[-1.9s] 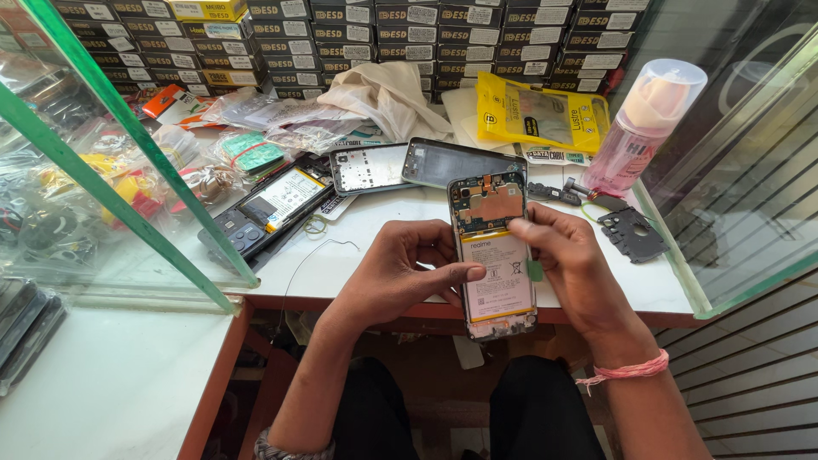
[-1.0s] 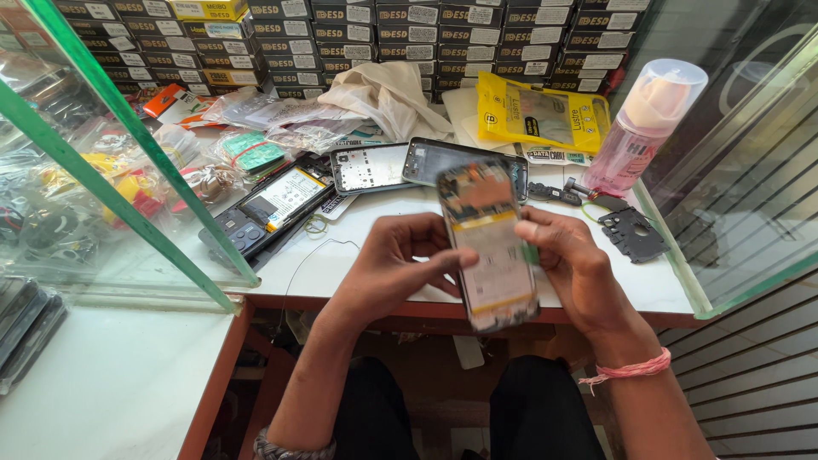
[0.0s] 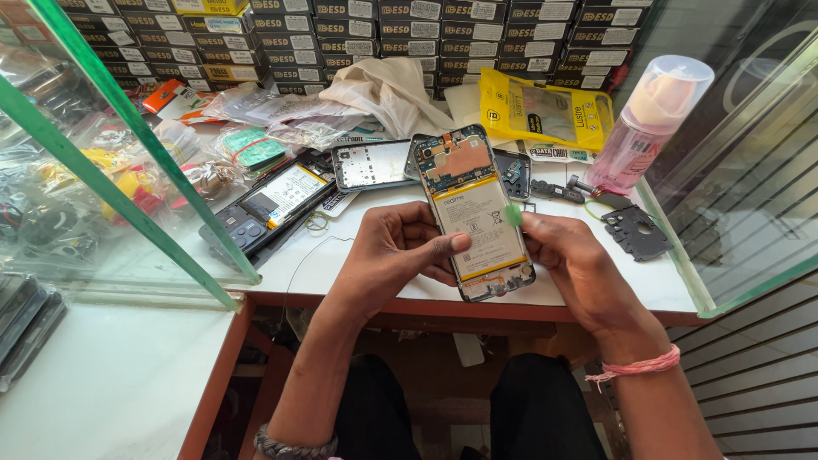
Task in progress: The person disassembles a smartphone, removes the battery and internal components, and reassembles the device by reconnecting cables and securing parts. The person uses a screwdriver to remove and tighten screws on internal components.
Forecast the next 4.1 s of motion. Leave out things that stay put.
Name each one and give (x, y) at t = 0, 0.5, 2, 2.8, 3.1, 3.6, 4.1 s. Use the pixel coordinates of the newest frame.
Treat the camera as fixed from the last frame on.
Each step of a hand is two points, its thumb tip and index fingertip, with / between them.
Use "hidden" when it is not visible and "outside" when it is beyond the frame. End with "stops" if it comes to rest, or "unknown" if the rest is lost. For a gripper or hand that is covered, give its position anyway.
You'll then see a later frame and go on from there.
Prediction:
opened smartphone with exposed battery: (473, 213) (476, 219) (472, 215) (456, 245) (467, 251) stops
left hand: (464, 242)/(464, 230) (467, 252)/(469, 235) (463, 247)/(462, 231) (428, 194)/(414, 178) (437, 204)/(429, 190) (433, 204)/(428, 192) (422, 197)/(427, 185)
right hand: (535, 221)/(502, 230) (511, 237)/(493, 244) (491, 264)/(487, 208) (469, 302)/(480, 219) (486, 308)/(483, 230) (483, 297)/(481, 236) (493, 288)/(485, 232)

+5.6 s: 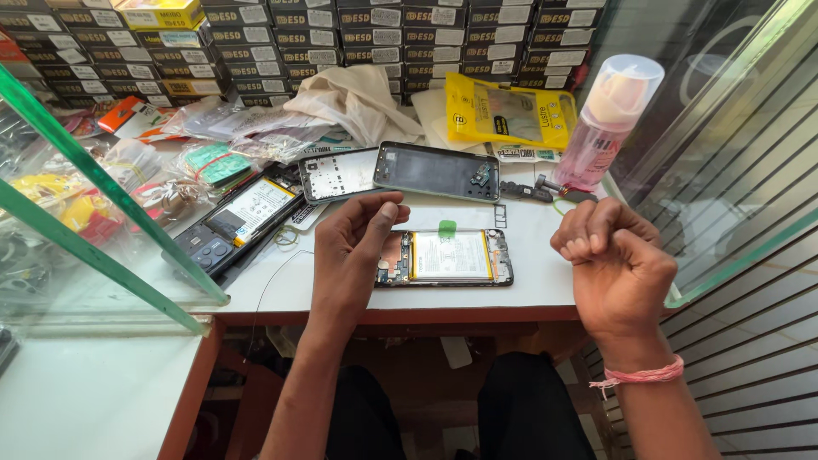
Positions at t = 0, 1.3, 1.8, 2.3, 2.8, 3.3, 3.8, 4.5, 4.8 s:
small teal circuit board: (482, 178) (486, 185) (482, 183) (484, 168) (446, 185) (452, 188) (481, 154) (446, 191) (448, 184)
left hand: (390, 208)/(401, 195) (400, 201)/(408, 191) (450, 190)/(453, 172) (441, 197)/(444, 179) (443, 201)/(438, 189) (444, 210)/(445, 200) (423, 195)/(422, 186) (438, 205)/(436, 195) (436, 202)/(435, 193)
right hand: (608, 246)/(605, 250) (486, 193)/(482, 178) (487, 194)/(478, 175) (482, 178)/(481, 166) (457, 203)/(448, 173) (459, 202)/(457, 182) (484, 165)/(483, 145) (458, 193)/(453, 171) (449, 210)/(452, 162)

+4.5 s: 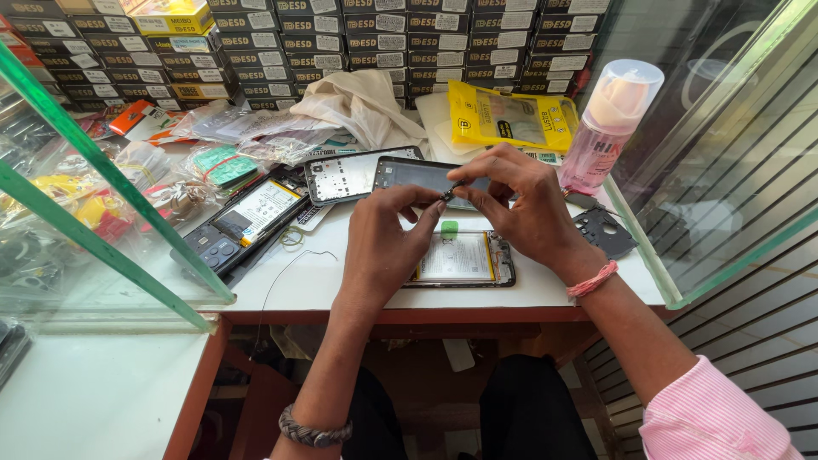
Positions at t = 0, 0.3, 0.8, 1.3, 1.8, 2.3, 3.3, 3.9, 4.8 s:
small teal circuit board: (450, 194) (451, 187) (457, 183) (455, 191) (485, 212) (507, 229) (495, 226) (489, 239) (491, 244)
left hand: (442, 208)/(439, 198) (439, 205)/(438, 196) (448, 199)/(447, 198) (445, 201)/(447, 193) (439, 197)/(442, 193) (447, 205)/(449, 200) (475, 246)/(479, 221) (473, 245)/(477, 226) (473, 245)/(480, 231)
right hand: (461, 196)/(456, 175) (452, 213)/(455, 166) (456, 209)/(455, 161) (459, 215)/(446, 165) (484, 242)/(478, 184) (507, 257)/(498, 202) (505, 238)/(495, 228) (494, 264)/(485, 223) (499, 265)/(486, 229)

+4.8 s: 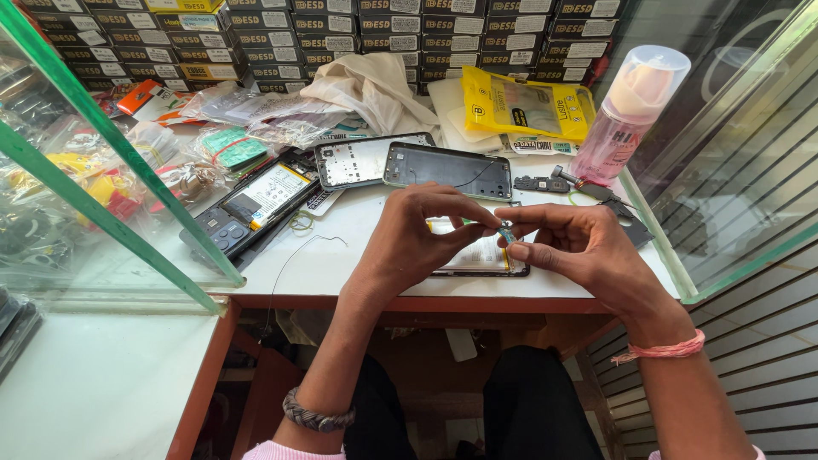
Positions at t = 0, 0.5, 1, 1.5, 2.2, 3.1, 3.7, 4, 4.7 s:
small teal circuit board: (506, 233) (505, 234) (504, 232) (524, 215) (516, 234) stops
right hand: (514, 254)/(501, 217) (508, 257)/(501, 218) (503, 258)/(501, 214) (525, 238)/(528, 202) (517, 257)/(515, 217) (527, 242)/(516, 222) (525, 246)/(517, 223) stops

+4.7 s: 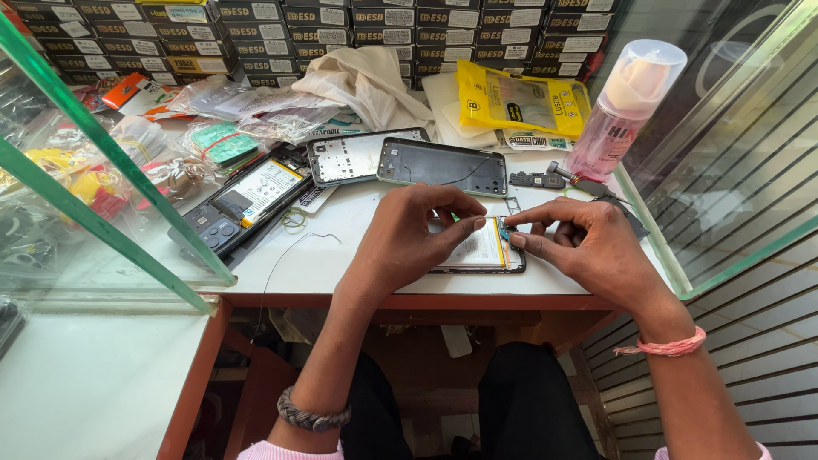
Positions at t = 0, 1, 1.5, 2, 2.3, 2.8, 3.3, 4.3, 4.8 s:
right hand: (517, 246)/(513, 222) (518, 241)/(512, 220) (513, 249)/(506, 221) (530, 232)/(515, 211) (519, 242)/(512, 214) (510, 253)/(506, 219) (509, 255)/(506, 217) (523, 243)/(512, 219) (524, 240)/(511, 213)

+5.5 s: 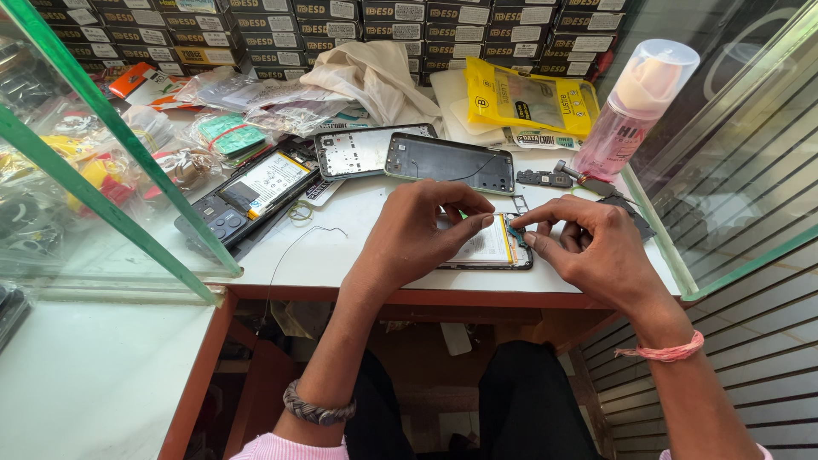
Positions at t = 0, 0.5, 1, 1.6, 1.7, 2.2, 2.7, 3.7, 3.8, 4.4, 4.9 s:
narrow black speaker module: (544, 179) (544, 179) (544, 179) (544, 179) (544, 179) (544, 179) (544, 179) (544, 179) (544, 179) (547, 179) (602, 141)
left hand: (489, 220)/(489, 209) (489, 219)/(488, 207) (490, 221)/(490, 210) (490, 221)/(490, 210) (491, 221)/(491, 211) (490, 222)/(489, 210) (490, 221)/(490, 208) (489, 221)/(489, 208) (488, 219)/(490, 206) (472, 190)/(474, 179) (472, 192)/(474, 182)
right hand: (533, 243)/(518, 223) (538, 235)/(524, 220) (541, 232)/(522, 220) (543, 237)/(517, 221) (545, 236)/(518, 222) (546, 233)/(523, 216) (559, 223)/(536, 204) (561, 204)/(550, 195) (566, 198)/(553, 191) (551, 188)/(552, 170) (610, 154)/(618, 146)

